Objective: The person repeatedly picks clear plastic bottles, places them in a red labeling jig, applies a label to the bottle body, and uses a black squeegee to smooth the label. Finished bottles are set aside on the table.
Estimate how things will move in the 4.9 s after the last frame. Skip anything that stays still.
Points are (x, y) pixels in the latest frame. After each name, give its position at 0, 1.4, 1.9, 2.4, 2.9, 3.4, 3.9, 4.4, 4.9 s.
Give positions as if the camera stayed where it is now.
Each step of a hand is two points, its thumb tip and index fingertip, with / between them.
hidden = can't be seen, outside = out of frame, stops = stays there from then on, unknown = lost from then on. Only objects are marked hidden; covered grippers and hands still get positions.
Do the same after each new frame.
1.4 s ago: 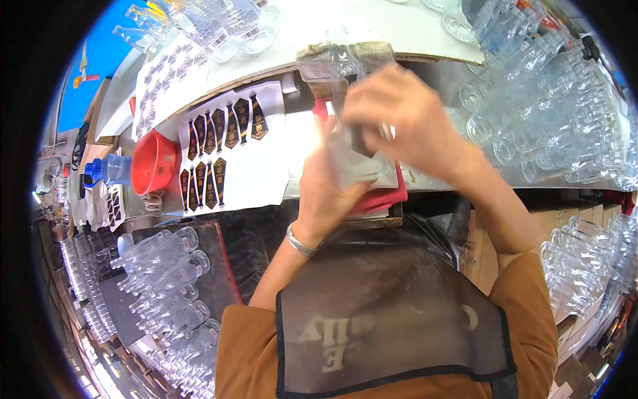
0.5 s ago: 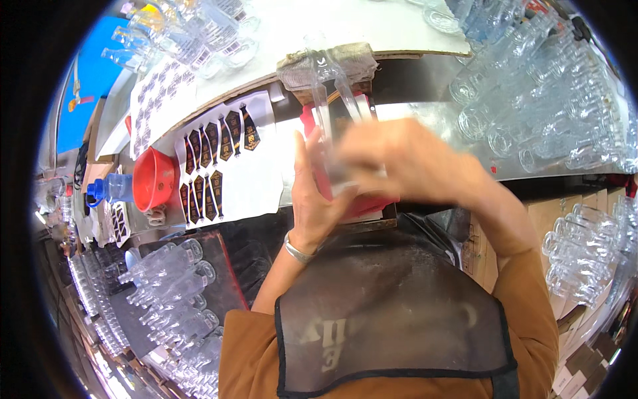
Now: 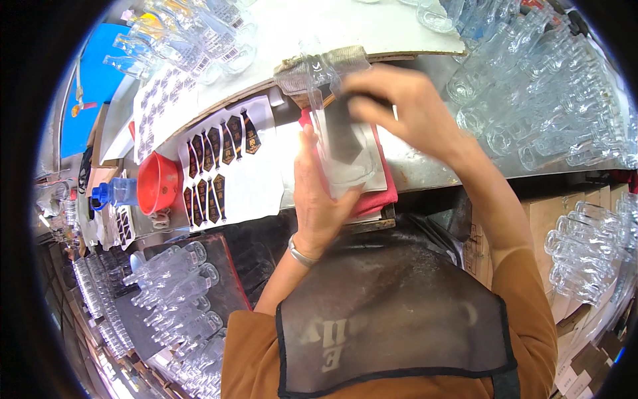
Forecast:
clear bottle: (336, 128) (355, 112) (349, 114) (338, 116) stops
black squeegee: (351, 112) (430, 189) (418, 189) (404, 188) (389, 188) (389, 185) (390, 184) (388, 185) (408, 125)
black and gold tie label: (342, 140) (355, 124) (351, 126) hidden hidden hidden (336, 112) stops
clear barcode label: hidden (154, 138) (163, 140) (339, 128) (337, 123) (340, 129) stops
left hand: (357, 182)/(301, 130) (171, 133)/(155, 141) (163, 149)/(164, 145) (354, 188)/(351, 144) (339, 139)/(327, 98) (340, 141)/(331, 99) (342, 144)/(328, 102) stops
right hand: (360, 121)/(349, 100) (410, 151)/(409, 130) (383, 178)/(376, 129) (369, 179)/(366, 130) (359, 134)/(360, 117) (358, 136)/(359, 115) (356, 140)/(357, 115) (356, 142)/(358, 115) (414, 96)/(399, 99)

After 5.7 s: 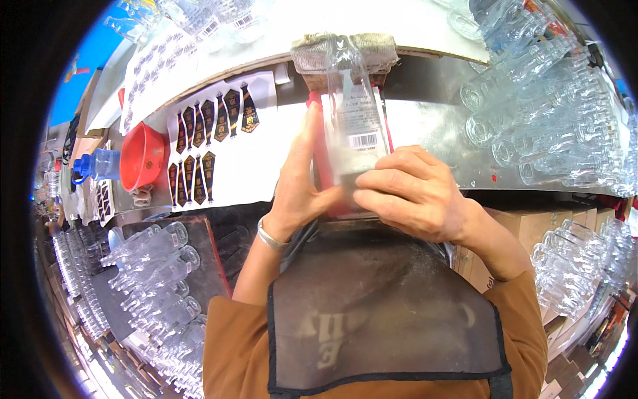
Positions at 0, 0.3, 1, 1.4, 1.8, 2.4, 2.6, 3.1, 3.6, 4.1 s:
clear bottle: (355, 112) (354, 104) (352, 107) (346, 105) (353, 106) (347, 108) (350, 109) outside outside hidden
black squeegee: (357, 188) (361, 146) (368, 55) (400, 106) (360, 80) (375, 191) (408, 204) (421, 184) (417, 169) (414, 182)
black and gold tie label: (353, 106) (352, 98) (352, 107) (347, 106) (353, 113) (349, 111) (336, 61) outside hidden hidden
clear barcode label: (360, 122) (359, 108) (356, 122) (348, 121) (355, 123) (352, 123) (356, 128) outside outside hidden
left hand: (356, 181)/(312, 104) (361, 178)/(311, 108) (352, 178)/(291, 116) (343, 178)/(298, 115) (351, 178)/(313, 118) (316, 48)/(298, 19) (349, 38)/(316, 4) unknown
right hand: (383, 182)/(366, 176) (356, 161)/(340, 149) (377, 91)/(369, 75) (401, 117)/(401, 100) (374, 71)/(367, 49) (385, 187)/(376, 175) (414, 213)/(408, 200) (431, 185)/(431, 172) (424, 174)/(425, 161) (424, 184)/(421, 166)

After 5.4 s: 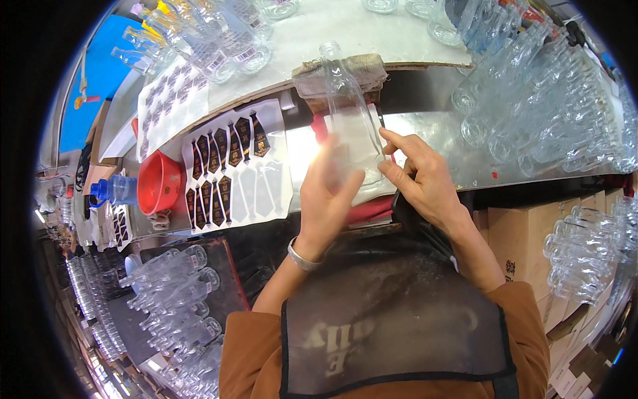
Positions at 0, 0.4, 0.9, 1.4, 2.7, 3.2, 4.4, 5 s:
black squeegee: (403, 209) (403, 208) (430, 205) (430, 209) (426, 206) (414, 185) (408, 197) (401, 201)
black and gold tie label: (259, 138) (259, 138) (277, 179) (293, 191) (305, 80) (355, 136) (354, 135) (351, 132)
black and gold tie label: (243, 136) (243, 136) (250, 156) (257, 168) stops
left hand: (359, 175)/(334, 136) (346, 171)/(321, 134) (304, 225)/(287, 186) (293, 213)/(278, 183) (297, 120)/(301, 110) (348, 146)/(346, 116) (354, 163)/(327, 118) (345, 156)/(328, 121)
right hand: (382, 164)/(381, 132) (386, 170)/(383, 142) (416, 163)/(409, 149) (415, 172)/(411, 158) (414, 171)/(409, 157) (386, 136)/(381, 119) (376, 150)/(373, 128) (367, 151)/(368, 128)

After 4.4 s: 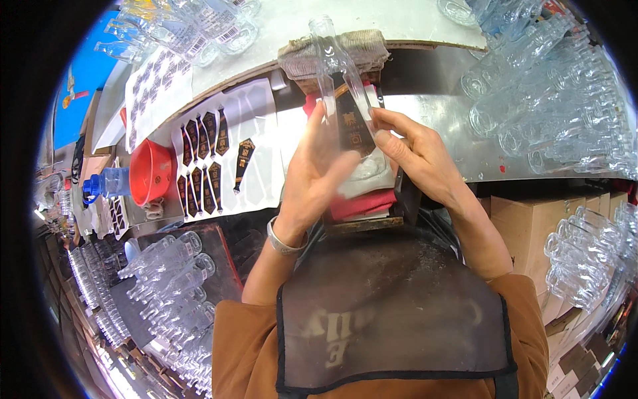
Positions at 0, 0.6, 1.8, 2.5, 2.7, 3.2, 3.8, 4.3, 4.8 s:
black squeegee: (409, 192) (401, 194) (409, 182) (422, 141) (414, 128) (350, 39) (340, 142) (368, 56) (372, 88)
left hand: (350, 153)/(320, 101) (340, 144)/(322, 104) (340, 143)/(320, 104) (349, 114)/(331, 70) (346, 115)/(326, 69) (351, 116)/(303, 65) (360, 183)/(311, 115) (362, 180)/(314, 115) (361, 185)/(307, 115)
right hand: (374, 138)/(373, 112) (364, 140)/(367, 111) (381, 122)/(372, 111) (435, 106)/(410, 113) (420, 103)/(403, 97) (354, 29)/(340, 9) (356, 130)/(337, 115) (378, 74)/(370, 52) (376, 91)/(359, 62)

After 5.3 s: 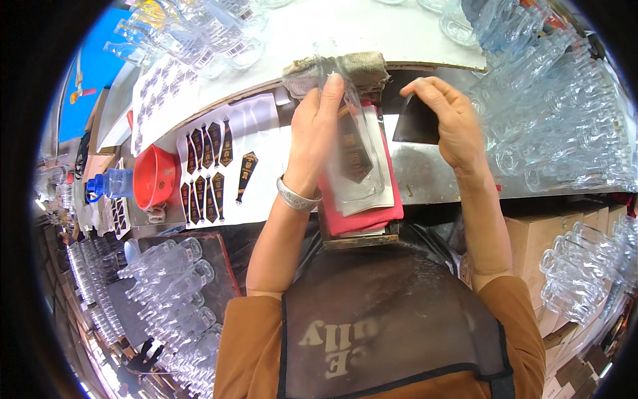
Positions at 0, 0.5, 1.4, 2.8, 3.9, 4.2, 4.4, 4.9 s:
black squeegee: (416, 122) (386, 142) (389, 139) (343, 151) (370, 66) (399, 101) (399, 147) (392, 144)
left hand: (333, 79)/(345, 98) (322, 82)/(345, 98) (318, 85)/(351, 90) (364, 205)/(311, 132) (356, 207)/(317, 136) (307, 93)/(319, 101) (326, 72)/(331, 111) (319, 83)/(343, 107)
right hand: (413, 83)/(396, 90) (339, 82)/(362, 118) (350, 87)/(351, 109) (355, 140)/(341, 119) (378, 65)/(377, 42) (397, 63)/(380, 75) (362, 80)/(362, 106) (337, 84)/(353, 116)

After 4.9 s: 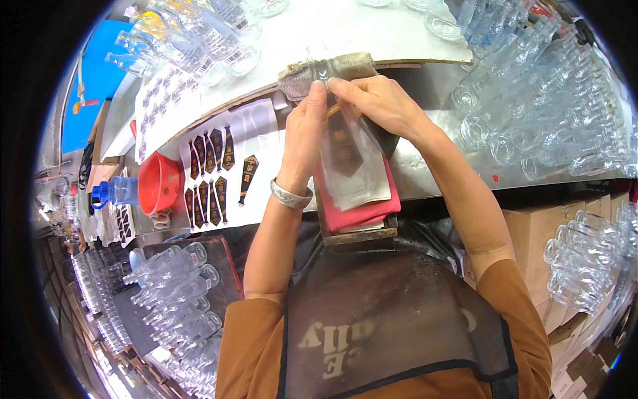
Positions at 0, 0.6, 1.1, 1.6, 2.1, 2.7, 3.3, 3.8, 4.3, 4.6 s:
black squeegee: (385, 140) (396, 149) (411, 188) (414, 185) (408, 227) (437, 217) hidden hidden hidden hidden
black and gold tie label: (343, 145) (347, 143) (351, 160) (339, 133) (350, 134) (353, 134) (355, 137) hidden hidden hidden
clear barcode label: hidden hidden hidden hidden hidden (185, 88) (197, 109) (341, 137) (349, 139) (344, 142)
left hand: (313, 85)/(337, 108) (302, 92)/(338, 104) (337, 139)/(283, 78) (362, 190)/(306, 127) (355, 189)/(326, 141) (208, 99)/(183, 90) (196, 124)/(194, 117) (353, 185)/(337, 135) (345, 163)/(341, 124) (338, 164)/(331, 125)
right hand: (329, 85)/(346, 116) (355, 88)/(349, 116) (375, 132)/(360, 124) (388, 126)/(366, 147) (373, 185)/(378, 162) (407, 166)/(410, 147) (379, 191)/(379, 144) (367, 192)/(371, 144) (370, 191)/(370, 142) (379, 175)/(376, 137)

